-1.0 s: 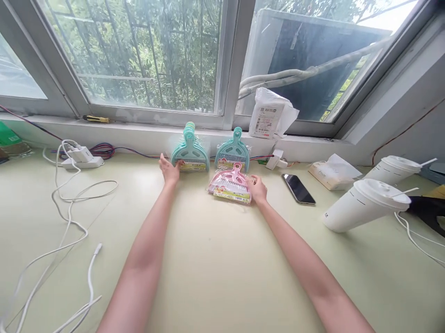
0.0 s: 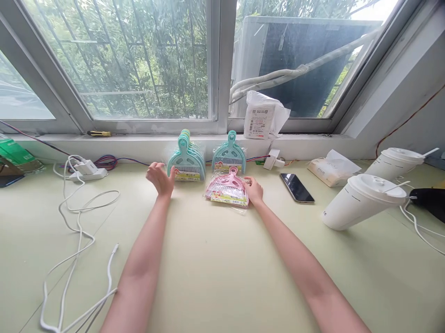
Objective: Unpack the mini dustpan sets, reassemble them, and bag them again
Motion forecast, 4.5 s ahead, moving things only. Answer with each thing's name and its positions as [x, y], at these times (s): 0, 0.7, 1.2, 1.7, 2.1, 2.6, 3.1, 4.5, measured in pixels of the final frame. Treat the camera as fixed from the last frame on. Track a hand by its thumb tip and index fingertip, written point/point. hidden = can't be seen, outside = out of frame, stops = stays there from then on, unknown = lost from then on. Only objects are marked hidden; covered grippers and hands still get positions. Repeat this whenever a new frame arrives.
pink mini dustpan: [227, 188] [228, 187] [225, 196] [228, 201] [229, 202] [247, 199] [237, 213] [222, 217]
pink mini brush: [229, 184] [229, 182] [225, 192] [223, 201] [224, 203] [242, 200] [234, 210] [267, 214]
colorful paper label card: [227, 198] [231, 197] [244, 230] outside stops
clear plastic bag: [227, 191] [228, 190] [225, 198] [224, 194] [222, 190] [159, 207] [155, 211] [155, 211]
left hand: [176, 168]/[168, 165] [194, 170]/[191, 170] [217, 190]/[216, 187] [212, 204]/[211, 197] [203, 200]/[210, 197] [151, 211]/[148, 198] [228, 214]/[224, 202] [201, 208]/[203, 207]
right hand: [243, 181]/[244, 179] [245, 180]/[246, 178] [244, 184]/[246, 179] [251, 212]/[252, 211] [247, 215]/[248, 211] [264, 210]/[267, 208] [261, 215]/[259, 200] [267, 207]/[269, 205]

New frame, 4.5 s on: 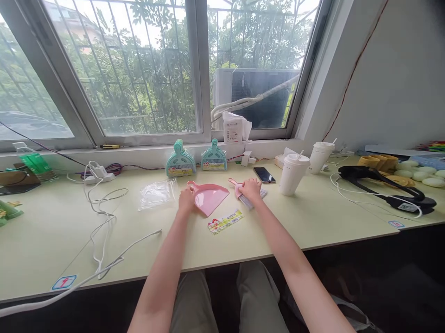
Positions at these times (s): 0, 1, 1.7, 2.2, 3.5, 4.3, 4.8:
pink mini dustpan: [210, 198] [230, 198] [230, 197] [226, 190] [194, 184] [210, 179] [213, 180]
pink mini brush: [243, 193] [229, 193] [229, 192] [227, 184] [191, 183] [207, 179] [209, 180]
colorful paper label card: [225, 222] [225, 222] [225, 222] [225, 222] [222, 200] [222, 185] [224, 190]
left hand: [194, 190]/[195, 191] [215, 198]/[221, 196] [214, 200]/[222, 200] unknown
right hand: [241, 186]/[243, 186] [225, 193]/[226, 194] [226, 193]/[225, 195] [225, 180]/[226, 180] [221, 192]/[225, 195] [214, 188]/[220, 183] unknown

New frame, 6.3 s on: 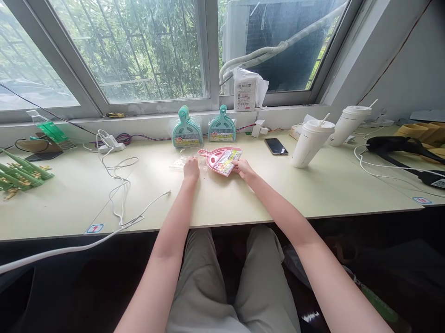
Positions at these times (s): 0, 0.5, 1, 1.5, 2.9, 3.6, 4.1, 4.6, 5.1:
pink mini dustpan: [221, 158] [220, 156] [220, 149] [224, 147] [225, 144] [213, 144] [218, 155] [222, 156] [215, 148]
pink mini brush: [216, 158] [215, 154] [215, 148] [220, 145] [222, 142] [210, 142] [215, 152] [221, 152] [215, 144]
colorful paper label card: [228, 161] [226, 160] [227, 155] [231, 153] [230, 153] [218, 152] [222, 161] [225, 167] [216, 156]
clear plastic bag: [184, 165] [200, 151] [198, 141] [208, 142] [222, 145] [211, 145] [216, 156] [222, 158] [215, 150]
left hand: [199, 166]/[203, 161] [208, 161]/[211, 150] [202, 148]/[202, 145] [212, 151]/[215, 147] [222, 157]/[223, 151] [210, 158]/[212, 153] [212, 164]/[216, 162] [217, 164]/[221, 167] [204, 160]/[203, 157]
right hand: [231, 162]/[230, 158] [230, 160]/[229, 157] [230, 156]/[229, 154] [232, 153]/[232, 151] [233, 152]/[233, 151] [247, 150]/[245, 147] [240, 153]/[238, 153] [237, 157]/[240, 151] [230, 154]/[232, 150]

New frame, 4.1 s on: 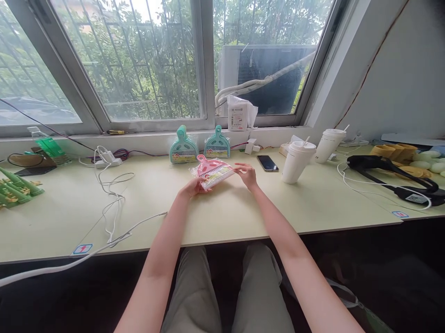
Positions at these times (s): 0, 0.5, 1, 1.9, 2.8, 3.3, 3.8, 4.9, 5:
pink mini dustpan: [213, 171] [218, 172] [211, 164] [183, 152] stops
pink mini brush: [211, 168] [216, 169] [210, 161] [183, 149] stops
colorful paper label card: [217, 177] [221, 182] [211, 171] [184, 159] stops
clear plastic bag: [211, 172] [217, 174] [211, 166] [183, 153] stops
teal mini dustpan: [217, 145] [217, 145] [217, 145] [217, 145] [216, 146] [216, 162] [211, 171] [214, 175] [217, 173]
teal mini brush: [217, 142] [217, 142] [217, 142] [217, 142] [217, 143] [216, 158] [209, 168] [210, 173] [213, 171]
colorful paper label card: [217, 154] [217, 154] [217, 154] [217, 154] [215, 155] [218, 171] [214, 181] [223, 174] [225, 172]
clear plastic bag: [217, 146] [217, 146] [217, 146] [217, 146] [216, 147] [216, 164] [211, 173] [208, 171] [206, 165]
left hand: [208, 179]/[211, 178] [212, 180]/[217, 182] [200, 175]/[199, 172] [172, 162]/[171, 154] [173, 154]/[167, 146] [201, 154]/[205, 155] [207, 171]/[207, 170] [196, 167]/[198, 170] [192, 164]/[191, 164]
right hand: [234, 169]/[232, 169] [232, 173]/[234, 167] [225, 170]/[227, 166] [198, 157]/[197, 146] [229, 153]/[228, 154] [234, 164]/[231, 165] [224, 170]/[219, 168] [227, 173]/[230, 169] [229, 172]/[231, 168]

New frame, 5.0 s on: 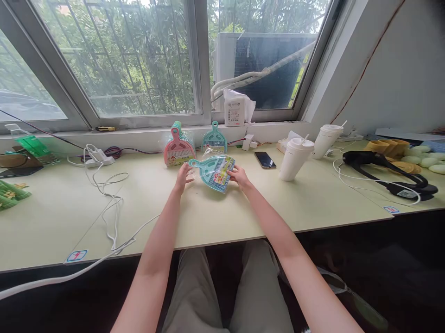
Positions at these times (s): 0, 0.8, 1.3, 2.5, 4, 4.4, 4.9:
teal mini dustpan: [214, 172] [223, 165] [210, 174] [203, 176] [234, 186] [231, 186] [228, 183]
teal mini brush: [210, 170] [219, 162] [205, 171] [239, 164] [227, 182] [227, 183] [224, 178]
colorful paper label card: [222, 171] [231, 167] [242, 162] [258, 170] stops
clear plastic bag: [202, 164] [153, 184] stops
left hand: [188, 164]/[188, 163] [188, 163]/[190, 162] [196, 168]/[198, 168] [191, 173]/[193, 172] [215, 185]/[215, 180] [208, 184]/[213, 184] [213, 172]/[212, 165]
right hand: [226, 171]/[228, 167] [233, 168]/[235, 164] [244, 166]/[239, 166] [236, 158]/[232, 163] [223, 182]/[222, 175] [221, 183]/[220, 178] [221, 173]/[223, 169]

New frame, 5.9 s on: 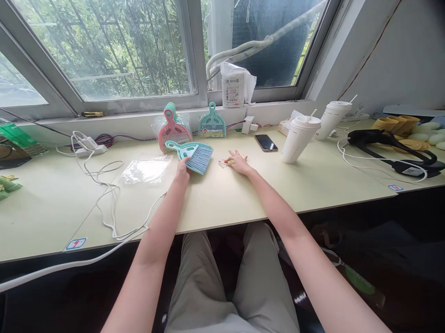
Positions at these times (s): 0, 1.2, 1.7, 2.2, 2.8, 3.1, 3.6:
teal mini dustpan: [196, 155] [207, 150] [206, 149] [210, 149] [216, 151] [219, 151] [217, 156]
teal mini brush: [191, 154] [202, 149] [201, 148] [205, 147] [211, 149] [214, 149] [212, 155]
colorful paper label card: [227, 162] [215, 155] [215, 153] [217, 154] [222, 153] [225, 153] [227, 154]
clear plastic bag: [146, 170] [146, 170] [146, 170] [146, 170] [173, 164] [187, 166] [183, 164]
left hand: [191, 157]/[188, 155] [208, 160]/[202, 150] [206, 159]/[200, 149] [205, 153]/[205, 149] [185, 169]/[194, 166] [188, 167]/[198, 168] [194, 167]/[193, 167]
right hand: [229, 164]/[225, 162] [210, 159]/[212, 150] [212, 158]/[215, 146] [220, 154]/[219, 153] [225, 154]/[224, 152] [228, 154]/[226, 152] [229, 155]/[227, 154]

